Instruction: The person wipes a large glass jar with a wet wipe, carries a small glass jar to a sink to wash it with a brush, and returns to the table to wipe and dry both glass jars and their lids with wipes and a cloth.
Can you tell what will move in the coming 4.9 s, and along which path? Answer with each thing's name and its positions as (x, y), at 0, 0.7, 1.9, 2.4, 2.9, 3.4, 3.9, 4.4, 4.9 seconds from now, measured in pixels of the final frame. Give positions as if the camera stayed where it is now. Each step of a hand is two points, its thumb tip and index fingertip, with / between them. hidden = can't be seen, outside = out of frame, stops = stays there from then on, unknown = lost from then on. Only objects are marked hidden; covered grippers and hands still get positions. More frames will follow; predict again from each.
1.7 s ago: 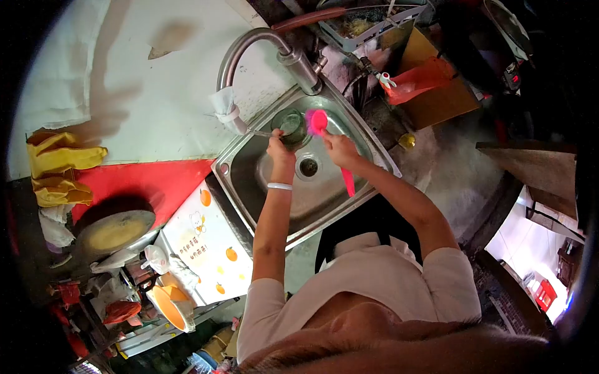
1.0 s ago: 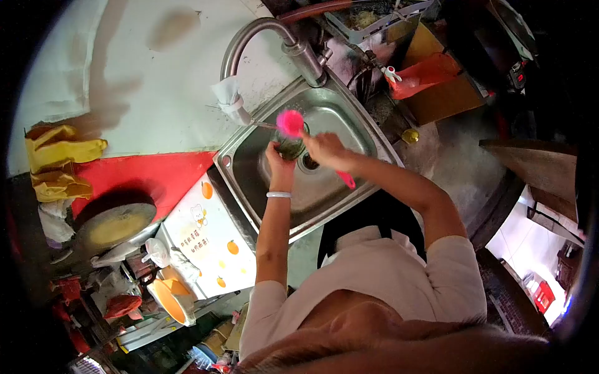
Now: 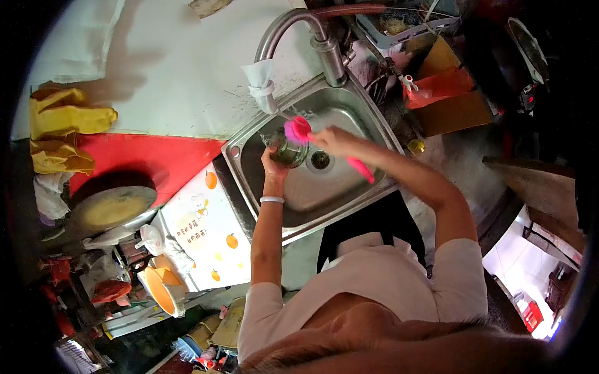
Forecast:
small green glass jar: (287, 150) (313, 127) (307, 133) (297, 138) (306, 147) (311, 151) (304, 145) (302, 145) (295, 137)
pink dish brush: (332, 146) (345, 126) (336, 151) (357, 142) (346, 132) (329, 134) (315, 125) (336, 147) (328, 145)
left hand: (273, 147)/(282, 137) (303, 123)/(297, 117) (304, 129)/(289, 121) (291, 140)/(283, 129) (301, 149)/(294, 131) (306, 150)/(282, 120) (297, 140)/(276, 114) (286, 147)/(294, 134) (280, 134)/(274, 126)
right hand: (315, 142)/(315, 142) (335, 128)/(329, 118) (316, 141)/(319, 150) (341, 140)/(334, 138) (331, 132)/(334, 132) (317, 135)/(321, 136) (303, 125)/(302, 124) (314, 131)/(316, 137) (312, 124)/(315, 138)

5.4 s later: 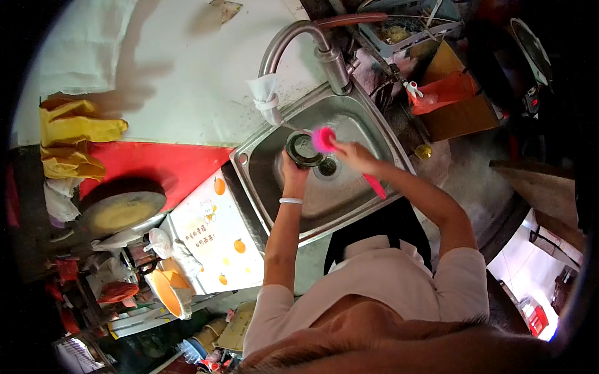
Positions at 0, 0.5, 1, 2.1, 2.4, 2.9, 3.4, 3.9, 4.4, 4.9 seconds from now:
small green glass jar: (304, 149) (313, 149) (309, 150) (306, 147) (299, 138) (293, 140) (313, 154) (314, 135) (305, 139) (295, 149)
pink dish brush: (351, 160) (332, 159) (346, 142) (355, 134) (338, 170) (338, 175) (341, 133) (358, 138) (351, 156) (344, 167)
left hand: (285, 146)/(297, 139) (290, 139)/(299, 134) (284, 144)/(294, 138) (292, 135)/(304, 132) (294, 133)/(303, 128) (295, 141)/(302, 134) (295, 132)/(301, 136) (299, 122)/(303, 128) (297, 127)/(296, 141) (283, 133)/(283, 149)
right hand: (331, 153)/(330, 132) (317, 151)/(309, 132) (328, 135)/(325, 119) (335, 124)/(332, 121) (326, 161)/(323, 144) (325, 169)/(321, 147) (314, 130)/(305, 122) (340, 130)/(334, 112) (336, 147)/(329, 128) (327, 162)/(319, 147)

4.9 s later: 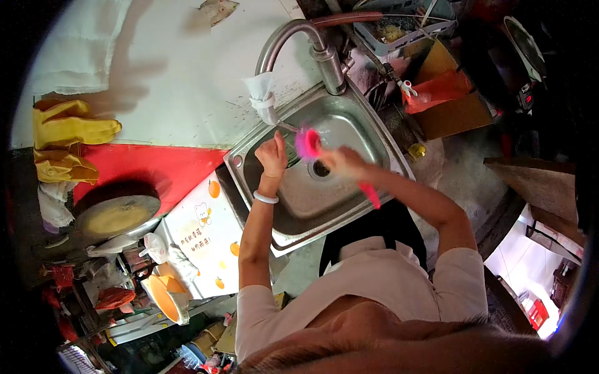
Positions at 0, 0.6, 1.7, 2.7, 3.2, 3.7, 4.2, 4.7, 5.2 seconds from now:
small green glass jar: (291, 150) (291, 148) (288, 154) (296, 135) (301, 136) (314, 122) (309, 140) (287, 153) (304, 160)
pink dish brush: (341, 166) (348, 151) (342, 145) (322, 143) (331, 144) (349, 147) (351, 146) (304, 139) (321, 138)
left hand: (279, 134)/(279, 150) (272, 133)/(276, 153) (263, 141)/(269, 148) (290, 122)/(296, 124) (292, 126)/(298, 130) (311, 117)/(313, 121) (287, 137)/(293, 134) (265, 158)/(273, 156) (296, 157)/(294, 140)
right hand: (324, 162)/(315, 147) (326, 146)/(320, 138) (322, 144)/(314, 135) (307, 128)/(303, 111) (315, 133)/(313, 117) (334, 135)/(333, 115) (326, 152)/(339, 113) (293, 152)/(284, 135) (308, 154)/(299, 143)

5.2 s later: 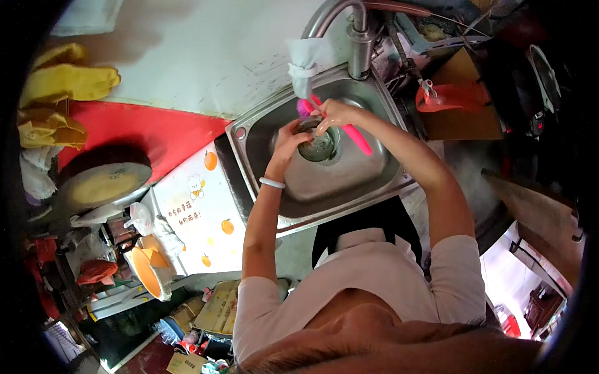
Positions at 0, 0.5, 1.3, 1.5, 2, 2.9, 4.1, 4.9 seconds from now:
small green glass jar: (317, 141) (324, 127) (331, 108) (333, 109) (314, 104) (306, 143) (315, 118) (328, 139)
pink dish brush: (339, 122) (367, 130) (363, 142) (359, 148) (357, 154) (323, 132) (365, 125) (350, 125)
left hand: (310, 137)/(308, 118) (308, 120)/(314, 111) (322, 99)/(327, 101) (321, 103)/(325, 102) (309, 104)/(308, 100) (298, 137)/(267, 109) (299, 120)/(299, 105) (317, 154)/(328, 125)
right hand: (323, 136)/(314, 123) (347, 115)/(346, 119) (359, 126)/(358, 122) (356, 134)/(353, 135) (355, 133)/(352, 134) (303, 123)/(294, 116) (348, 112)/(346, 104) (323, 119)/(330, 125)

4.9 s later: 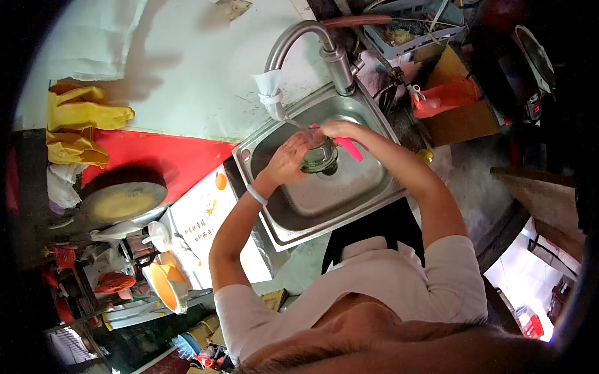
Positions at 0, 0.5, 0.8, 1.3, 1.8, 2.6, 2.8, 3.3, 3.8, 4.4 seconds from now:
small green glass jar: (317, 154) (308, 148) (302, 148) (301, 150) (318, 135) (304, 139) (309, 148) (321, 145) (319, 133) (316, 146)
pink dish brush: (339, 139) (344, 165) (339, 166) (343, 144) (356, 173) (338, 173) (331, 147) (351, 142) (353, 146) (348, 142)
left hand: (307, 169)/(312, 141) (312, 155)/(303, 141) (308, 155)/(298, 142) (305, 163)/(294, 155) (297, 127)/(305, 127) (286, 132)/(292, 132) (290, 133)/(296, 134) (301, 130)/(306, 130) (295, 121)/(318, 119) (296, 135)/(312, 130)
right hand: (313, 136)/(321, 141) (329, 153)/(332, 154) (325, 152)/(326, 151) (323, 139)/(324, 140) (344, 164)/(340, 152) (322, 163)/(315, 155) (319, 141)/(317, 139) (336, 135)/(334, 131) (339, 124)/(334, 129) (328, 127)/(327, 132)

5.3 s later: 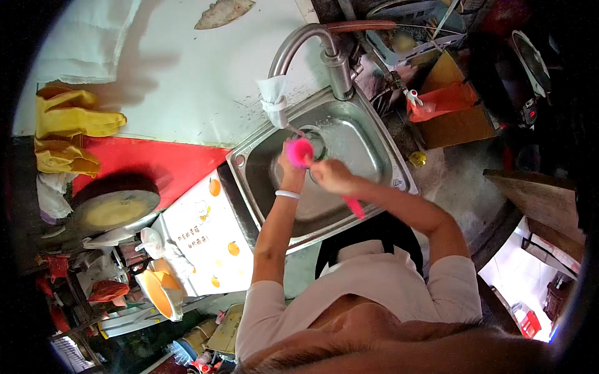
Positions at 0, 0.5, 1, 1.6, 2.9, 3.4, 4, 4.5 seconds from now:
small green glass jar: (310, 145) (313, 153) (303, 147) (310, 155) (309, 142) (306, 137) (322, 149) (320, 164)
pink dish brush: (327, 176) (337, 161) (329, 152) (339, 141) (337, 139) (349, 149) (346, 149) (355, 150)
left hand: (286, 141)/(293, 137) (304, 141)/(300, 155) (286, 145)/(293, 141) (304, 151)/(281, 131) (292, 144)/(295, 138) (295, 142)/(295, 134) (315, 143)/(302, 140) (307, 171)/(315, 142)
right hand: (317, 164)/(312, 157) (319, 139)/(319, 148) (311, 144)/(312, 139) (316, 138)/(318, 137) (324, 127)/(326, 128) (335, 138)/(335, 135) (332, 145)/(334, 140) (329, 150)/(328, 151)

